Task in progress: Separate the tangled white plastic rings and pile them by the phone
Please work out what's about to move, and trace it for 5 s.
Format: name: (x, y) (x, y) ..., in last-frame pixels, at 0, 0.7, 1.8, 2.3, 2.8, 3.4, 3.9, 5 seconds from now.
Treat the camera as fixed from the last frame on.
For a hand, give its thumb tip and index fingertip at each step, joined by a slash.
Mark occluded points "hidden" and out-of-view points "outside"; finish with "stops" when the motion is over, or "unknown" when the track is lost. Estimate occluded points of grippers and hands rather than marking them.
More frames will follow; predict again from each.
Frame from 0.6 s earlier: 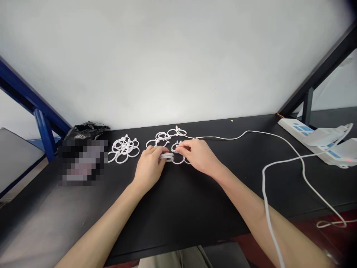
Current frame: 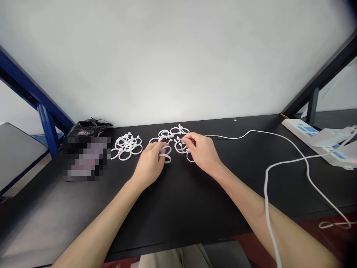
white plastic ring: (165, 150) (171, 148) (151, 139) hidden hidden hidden hidden hidden
white plastic ring: (165, 159) (174, 160) (174, 160) (175, 159) (174, 152) (172, 152) (171, 153) (171, 154)
white plastic ring: (181, 147) (186, 175) stops
left hand: (164, 152)/(169, 147) (169, 147)/(166, 144) (146, 136)/(146, 136) (123, 134)/(123, 133) (169, 148)/(170, 151) (169, 148)/(167, 151) (167, 151)/(169, 149) (169, 152)/(170, 152)
right hand: (184, 138)/(183, 146) (177, 142)/(178, 147) (172, 148)/(169, 145) (172, 162)/(174, 164) (167, 154)/(174, 146) (176, 147)/(181, 152) (175, 148)/(179, 155) (176, 148)/(178, 153)

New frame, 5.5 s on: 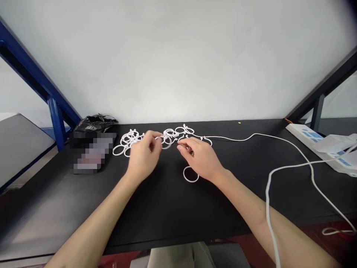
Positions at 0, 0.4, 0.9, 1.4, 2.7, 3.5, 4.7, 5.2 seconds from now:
white plastic ring: (191, 174) (188, 168) (179, 160) (175, 154) (173, 152) hidden hidden hidden
white plastic ring: hidden hidden hidden hidden hidden (194, 152) (168, 150) (169, 151)
left hand: (158, 139)/(159, 138) (126, 140)/(126, 144) (177, 153)/(176, 151) (171, 150)/(171, 149) (170, 148)/(172, 149) (144, 135)/(142, 133) (164, 148)/(164, 148) (164, 149)/(165, 146)
right hand: (181, 148)/(180, 150) (190, 161)/(189, 165) (182, 155)/(180, 156) (179, 151)/(178, 152) (177, 150)/(176, 151) (195, 138)/(192, 139) (176, 159)/(173, 147) (180, 151)/(181, 137)

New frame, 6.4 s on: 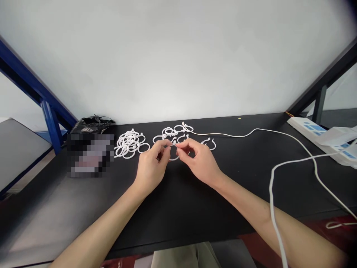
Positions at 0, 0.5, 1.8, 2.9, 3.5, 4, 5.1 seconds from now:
white plastic ring: (173, 152) (127, 138) hidden hidden hidden hidden hidden
white plastic ring: hidden (183, 148) (171, 154) (174, 150) (173, 152) (133, 137) hidden
white plastic ring: (201, 150) (201, 150) (201, 150) (201, 150) (201, 150) (199, 152) (174, 148)
left hand: (168, 148)/(170, 146) (127, 134)/(129, 134) (168, 151)/(168, 160) (172, 148)/(173, 143) (170, 147)/(170, 145) (132, 134)/(133, 134) (168, 145)/(170, 147)
right hand: (178, 149)/(174, 149) (183, 154)/(181, 156) (176, 152)/(172, 152) (181, 150)/(174, 145) (178, 152)/(171, 146) (192, 137)/(195, 143) (177, 149)/(177, 142)

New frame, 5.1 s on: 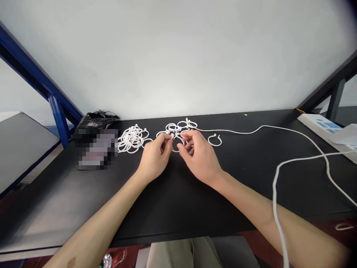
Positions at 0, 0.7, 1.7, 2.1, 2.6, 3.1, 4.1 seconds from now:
white plastic ring: (177, 144) (176, 151) hidden hidden hidden hidden hidden
white plastic ring: (215, 140) (215, 140) (202, 129) (172, 143) (173, 146) (174, 151) hidden
left hand: (172, 141)/(173, 143) (171, 150)/(176, 152) (148, 132)/(150, 133) (168, 139)/(171, 144) (169, 142)/(172, 144) (169, 150)/(169, 156) (143, 134)/(137, 127)
right hand: (180, 145)/(180, 138) (182, 150)/(180, 154) (202, 136)/(198, 136) (178, 148)/(174, 146) (180, 145)/(175, 140) (180, 150)/(175, 149) (187, 145)/(189, 144)

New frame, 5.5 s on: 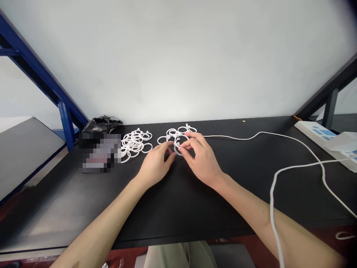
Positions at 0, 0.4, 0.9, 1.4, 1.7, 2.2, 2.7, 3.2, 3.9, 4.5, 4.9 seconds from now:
white plastic ring: (181, 144) (178, 147) (175, 148) (177, 153) (176, 153) (127, 137) hidden hidden hidden hidden hidden
white plastic ring: (182, 147) (185, 150) hidden hidden hidden (186, 150) (179, 148) (175, 151) (176, 156) hidden hidden
left hand: (175, 152)/(175, 144) (174, 145)/(176, 148) (171, 147)/(172, 147) (174, 150)/(175, 152) (173, 149)/(176, 151) (132, 131)/(129, 131) (155, 137)/(156, 138) (171, 147)/(168, 149) (175, 151)/(171, 157) (133, 134)/(131, 138) (140, 135)/(140, 137)
right hand: (183, 148)/(181, 150) (178, 152)/(178, 144) (180, 148)/(179, 144) (181, 152)/(178, 150) (181, 152)/(178, 150) (184, 152)/(188, 149) (179, 154)/(181, 142) (178, 148)/(179, 149) (179, 150)/(175, 153) (177, 152)/(176, 145) (165, 144)/(166, 145)

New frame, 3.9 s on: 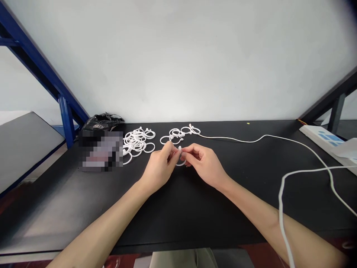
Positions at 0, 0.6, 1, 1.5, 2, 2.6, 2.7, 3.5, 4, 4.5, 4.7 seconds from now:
white plastic ring: (166, 140) (166, 140) (166, 140) (172, 153) (180, 147) (179, 153) (179, 153) hidden hidden hidden hidden
white plastic ring: (175, 139) (175, 139) (175, 139) (175, 139) (175, 139) (175, 139) (175, 139) (179, 148) (174, 147) (177, 154) (178, 154)
left hand: (179, 152)/(175, 158) (136, 133)/(133, 137) (143, 134)/(143, 136) (171, 146)/(173, 145) (175, 146)/(177, 140) (174, 150)/(174, 154) (174, 151)/(174, 154) (148, 137)/(146, 132) (170, 143)/(170, 144) (176, 149)/(176, 152) (177, 150)/(177, 153)
right hand: (184, 152)/(180, 154) (181, 153)/(179, 145) (168, 145)/(168, 145) (177, 160)/(175, 157) (185, 145)/(183, 142) (183, 150)/(180, 150) (183, 150)/(179, 150) (179, 154)/(176, 152) (179, 149)/(179, 145) (181, 151)/(179, 153) (182, 150)/(179, 151)

